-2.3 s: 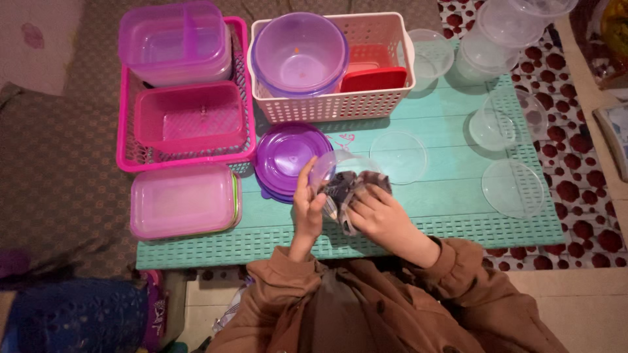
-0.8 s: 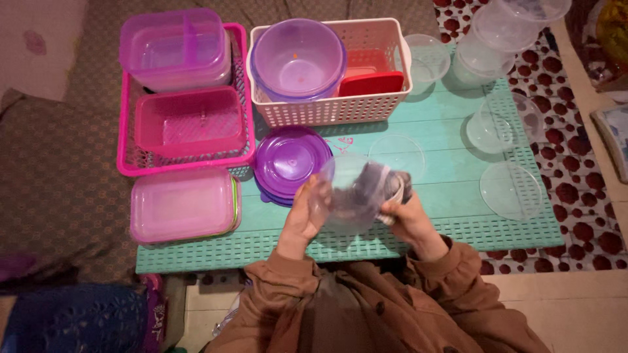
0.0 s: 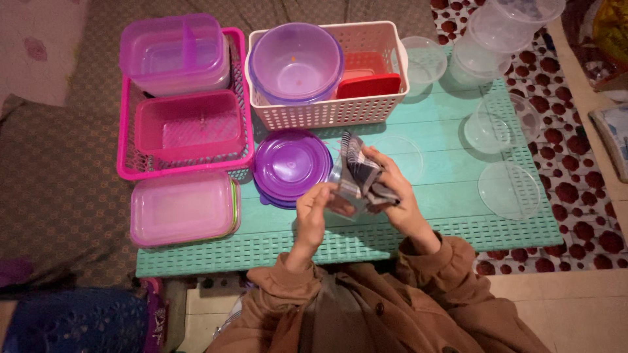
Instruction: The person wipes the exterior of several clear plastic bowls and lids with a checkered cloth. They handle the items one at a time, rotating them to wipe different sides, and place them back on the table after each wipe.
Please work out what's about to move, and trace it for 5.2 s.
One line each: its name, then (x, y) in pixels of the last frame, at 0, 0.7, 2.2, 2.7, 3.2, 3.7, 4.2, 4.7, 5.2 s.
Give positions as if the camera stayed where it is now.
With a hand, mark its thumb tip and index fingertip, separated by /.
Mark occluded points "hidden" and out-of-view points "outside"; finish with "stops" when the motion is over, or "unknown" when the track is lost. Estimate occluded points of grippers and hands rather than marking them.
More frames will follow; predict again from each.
checkered cloth: (363, 175) (365, 185) (363, 213) (337, 223) (351, 210) (391, 184) (352, 215) (349, 208) (385, 189)
left hand: (325, 191)/(341, 192) (329, 191)/(338, 194) (304, 183)/(314, 186) (305, 183)/(320, 182) (325, 193)/(333, 188) (333, 196)/(339, 189) (321, 186)/(337, 177) (313, 188)/(333, 184) (325, 188)/(337, 193)
right hand: (365, 200)/(361, 181) (364, 215)/(357, 174) (378, 256)/(361, 210) (325, 232)/(310, 221) (350, 236)/(344, 201) (386, 221)/(372, 192) (347, 219)/(342, 214) (333, 243)/(338, 209) (404, 220)/(385, 168)

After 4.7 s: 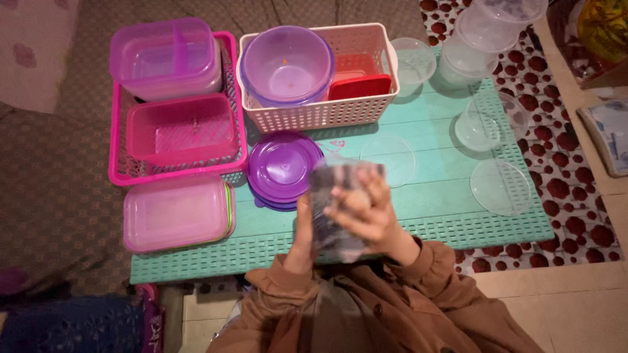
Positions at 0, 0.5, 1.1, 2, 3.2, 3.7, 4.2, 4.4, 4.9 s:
clear plastic bowl: (338, 190) (340, 194) (337, 190) (359, 220) (356, 233) (361, 223) (355, 224) (356, 217) (298, 178)
checkered cloth: (341, 210) (375, 190) (361, 209) (381, 196) (387, 206) (379, 200) (389, 200) (383, 201) (374, 181)
left hand: (306, 192)/(326, 187) (318, 191)/(330, 195) (310, 187)/(324, 190) (344, 210)/(341, 208) (336, 206)/(329, 227) (369, 208)/(346, 216) (342, 198)/(331, 210) (367, 223)/(347, 217) (304, 217)/(290, 214)
right hand: (326, 245)/(330, 211) (396, 220)/(376, 169) (377, 249)/(360, 206) (378, 192)/(373, 189) (387, 207)/(378, 199) (374, 195)/(378, 199) (387, 197)/(382, 192) (379, 203)/(378, 200) (365, 203)/(366, 174)

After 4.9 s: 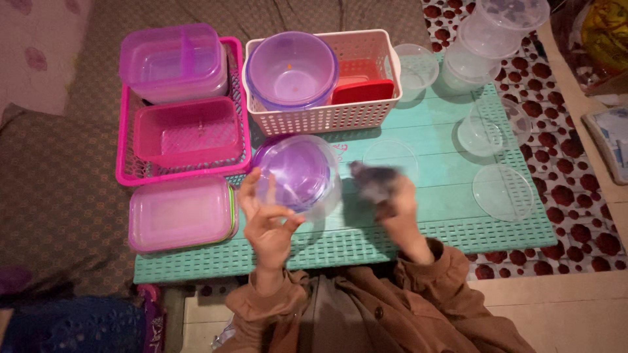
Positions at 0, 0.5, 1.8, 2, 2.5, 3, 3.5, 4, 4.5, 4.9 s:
clear plastic bowl: (299, 178) (368, 197) (486, 121) stops
checkered cloth: (375, 182) (372, 211) (372, 211) (372, 211) (372, 211) (355, 216) (375, 163) (280, 202) (277, 223) (287, 219)
clear round plastic lid: (391, 164) (391, 164) (391, 164) (391, 164) (378, 149) (313, 173) (310, 193) (270, 222) (265, 237) (266, 234)
left hand: (304, 217)/(290, 214) (370, 238)/(359, 224) (404, 185)/(383, 143) (402, 182)/(372, 138) (373, 150)/(355, 124) (282, 181)/(291, 161) (273, 208)/(281, 186) (224, 242)/(238, 218) (218, 254)/(227, 237) (220, 258)/(218, 239)
right hand: (365, 204)/(367, 175) (404, 248)/(438, 172) (464, 150)/(509, 114) (420, 188)/(437, 135) (411, 181)/(445, 123) (359, 250)/(350, 208) (373, 197)/(373, 186) (294, 230)/(268, 211) (274, 240)/(266, 208) (277, 237)/(272, 223)

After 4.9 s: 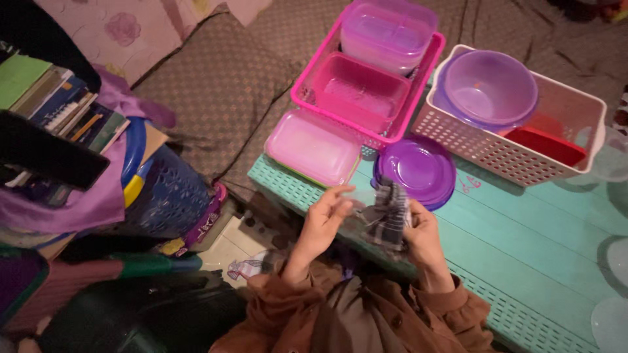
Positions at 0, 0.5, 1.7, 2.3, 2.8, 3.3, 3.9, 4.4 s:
checkered cloth: (387, 214) (419, 202) (429, 204) (445, 201) (441, 201) (441, 202) (426, 221) (426, 246)
clear round plastic lid: (365, 214) (387, 205) (384, 228) (407, 195) (403, 195) (402, 196) (396, 206) (421, 255)
left hand: (350, 203)/(353, 188) (115, 167)/(48, 156) (369, 221)/(378, 197) (139, 160)/(109, 164) (101, 166)/(36, 149) (97, 158)/(27, 153) (374, 212)/(374, 188) (415, 235)/(427, 223)
right hand: (391, 220)/(392, 206) (417, 207)/(416, 200) (428, 207)/(426, 198) (447, 201)/(444, 187) (438, 200)/(434, 192) (439, 205)/(433, 196) (428, 227)/(431, 208) (449, 240)/(443, 234)

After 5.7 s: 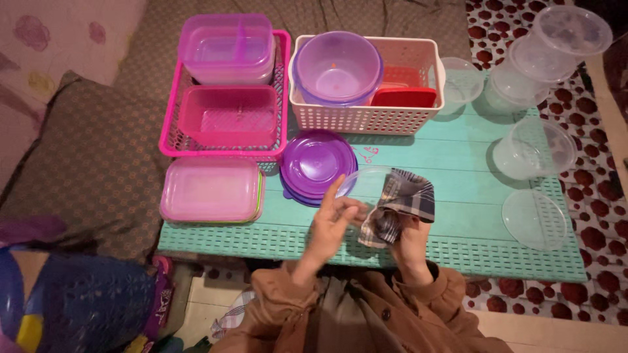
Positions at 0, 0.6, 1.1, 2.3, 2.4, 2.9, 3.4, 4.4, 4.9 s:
checkered cloth: (399, 204) (419, 199) (381, 220) (408, 206) (401, 212) (408, 206) (381, 221) (408, 210) (431, 204)
clear round plastic lid: (369, 198) (389, 196) (355, 234) (376, 207) (369, 212) (377, 211) (359, 231) (378, 216) (371, 218)
left hand: (357, 210)/(344, 177) (358, 200)/(340, 170) (360, 216)/(369, 183) (356, 210)/(356, 184) (353, 210)/(358, 185) (362, 214)/(356, 186) (356, 221)/(364, 190) (364, 225)/(357, 191) (354, 221)/(358, 206)
right hand: (401, 202)/(402, 192) (425, 198)/(421, 191) (385, 221)/(378, 206) (410, 205)/(408, 197) (407, 208)/(396, 205) (413, 207)/(411, 198) (387, 223)/(383, 209) (410, 207)/(410, 197) (436, 203)/(434, 193)

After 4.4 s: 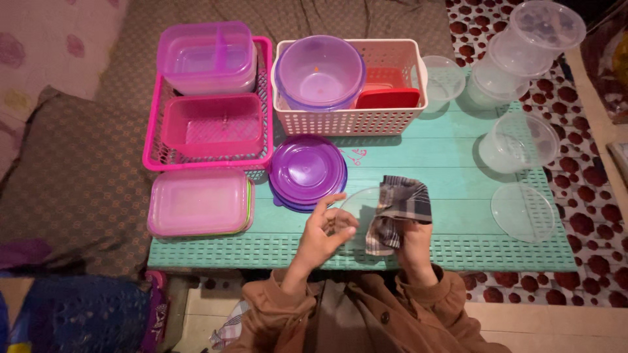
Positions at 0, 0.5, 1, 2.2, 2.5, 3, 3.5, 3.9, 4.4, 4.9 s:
checkered cloth: (398, 211) (420, 204) (351, 227) (355, 237) (406, 211) (387, 203) (360, 223) (370, 202) (370, 195) (371, 204)
clear round plastic lid: (369, 220) (362, 221) (355, 211) (350, 205) (365, 206) (361, 210) (367, 206) (362, 207) (359, 204) (362, 210)
left hand: (355, 230)/(347, 195) (345, 225)/(348, 210) (322, 207)/(347, 186) (311, 193)/(353, 184) (333, 202)/(342, 178) (340, 198)/(352, 183) (326, 203)/(357, 179) (325, 195)/(356, 179) (325, 192)/(356, 181) (323, 189)/(357, 174)
right hand: (400, 208)/(400, 198) (425, 203)/(423, 193) (336, 254)/(336, 217) (362, 247)/(341, 224) (398, 225)/(405, 199) (393, 209)/(393, 200) (350, 234)/(350, 212) (367, 225)/(358, 193) (369, 220)/(361, 186) (378, 229)/(368, 191)

